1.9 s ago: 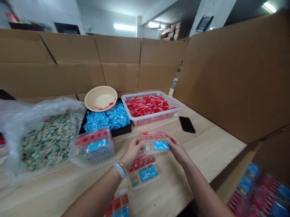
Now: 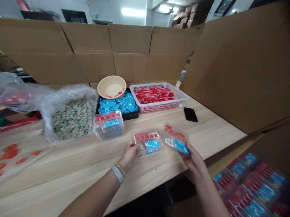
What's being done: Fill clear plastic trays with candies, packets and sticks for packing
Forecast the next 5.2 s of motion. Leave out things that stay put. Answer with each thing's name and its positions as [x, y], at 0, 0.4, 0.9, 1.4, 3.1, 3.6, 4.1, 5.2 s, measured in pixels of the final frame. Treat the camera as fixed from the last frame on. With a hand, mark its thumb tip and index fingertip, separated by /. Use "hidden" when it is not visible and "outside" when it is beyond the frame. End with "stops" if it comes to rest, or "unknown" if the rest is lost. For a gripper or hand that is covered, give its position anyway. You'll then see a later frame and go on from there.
filled clear plastic tray: [177, 140] [178, 130] [161, 135] [157, 137] hidden hidden hidden hidden
filled clear plastic tray: [148, 143] [140, 128] [159, 136] [158, 143] [142, 145] [143, 150] [134, 154] [131, 152]
filled clear plastic tray: [150, 151] [150, 151] [150, 151] [150, 151] [145, 149] [144, 154] [134, 159] hidden
left hand: [141, 144]/[139, 143] [134, 129]/[130, 128] [149, 130]/[147, 130] [146, 135]/[144, 135] [141, 141]/[141, 144] [135, 141]/[139, 142] unknown
right hand: [186, 142]/[184, 140] [187, 133]/[187, 132] [174, 130]/[169, 130] [171, 130]/[164, 131] [161, 137]/[158, 140] [159, 142]/[159, 138] [142, 142]/[143, 140] [118, 106]/[120, 107]

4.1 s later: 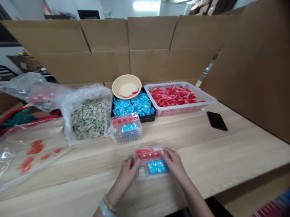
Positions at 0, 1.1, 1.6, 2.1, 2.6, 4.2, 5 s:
filled clear plastic tray: hidden [126, 110] [133, 115] [142, 113] [124, 125] hidden hidden
filled clear plastic tray: hidden [118, 125] [123, 128] [105, 125] [83, 143] hidden hidden
right hand: [163, 152]/[163, 149] [138, 110]/[140, 110] [141, 116]/[141, 114] [149, 114]/[149, 114] [132, 123]/[134, 123] unknown

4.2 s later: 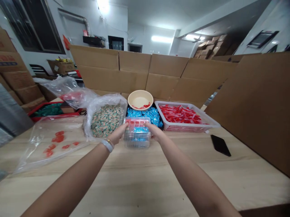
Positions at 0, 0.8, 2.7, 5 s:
stack of filled clear trays: hidden [140, 132] [180, 194] hidden

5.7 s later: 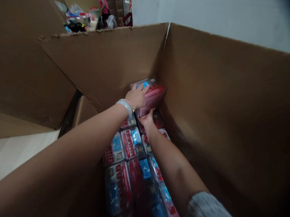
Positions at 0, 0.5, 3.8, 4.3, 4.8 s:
stack of filled clear trays: [148, 96] [146, 99] hidden [142, 125] [142, 125]

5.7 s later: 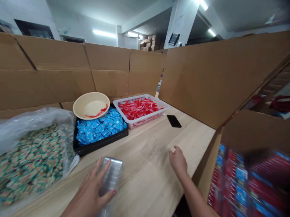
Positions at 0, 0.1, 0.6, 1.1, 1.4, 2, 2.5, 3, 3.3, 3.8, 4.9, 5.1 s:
stack of empty clear trays: [109, 184] [112, 179] [116, 181] [116, 185] [114, 184] [119, 179] [121, 175] [120, 178] [106, 186] [106, 186] [80, 205] [85, 200]
empty clear plastic tray: hidden [156, 145] [155, 138] stops
empty clear plastic tray: hidden hidden hidden hidden [135, 186] [166, 149] stops
empty clear plastic tray: hidden hidden hidden hidden hidden hidden hidden [130, 174] [186, 174] [181, 165] [177, 160] [177, 160]
empty clear plastic tray: hidden hidden hidden hidden hidden hidden hidden hidden hidden hidden [131, 165] [133, 150]
left hand: [113, 189]/[111, 163] [116, 185]/[115, 162] [124, 180]/[120, 160] [125, 183]/[120, 160] [124, 180]/[118, 161] [130, 170]/[124, 151] [131, 173]/[125, 150] [130, 171]/[124, 152] [119, 173]/[114, 154] [115, 176]/[115, 159] [95, 188]/[90, 166] [94, 187]/[90, 165]

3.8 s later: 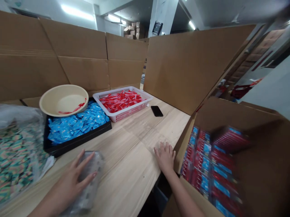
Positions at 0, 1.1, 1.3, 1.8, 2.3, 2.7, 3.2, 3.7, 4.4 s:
stack of empty clear trays: [85, 182] [55, 207] [62, 201] [61, 193] [75, 192] [66, 205] [64, 211] [75, 205] [62, 214]
empty clear plastic tray: hidden [115, 156] [117, 143] [115, 140] stops
left hand: [92, 171]/[94, 154] [68, 186]/[63, 165] [68, 186]/[64, 164] [90, 133]/[90, 132] [68, 200]/[61, 170] [57, 214]/[54, 181] [60, 204]/[61, 177] [73, 205]/[68, 175] [66, 208]/[64, 179]
right hand: [156, 149]/[162, 144] [122, 152]/[124, 157] [126, 144]/[127, 146] [106, 150]/[109, 140] [84, 166]/[89, 165] [51, 197]/[61, 196] [131, 155]/[134, 158] [74, 191]/[83, 189] [154, 181]/[157, 186]

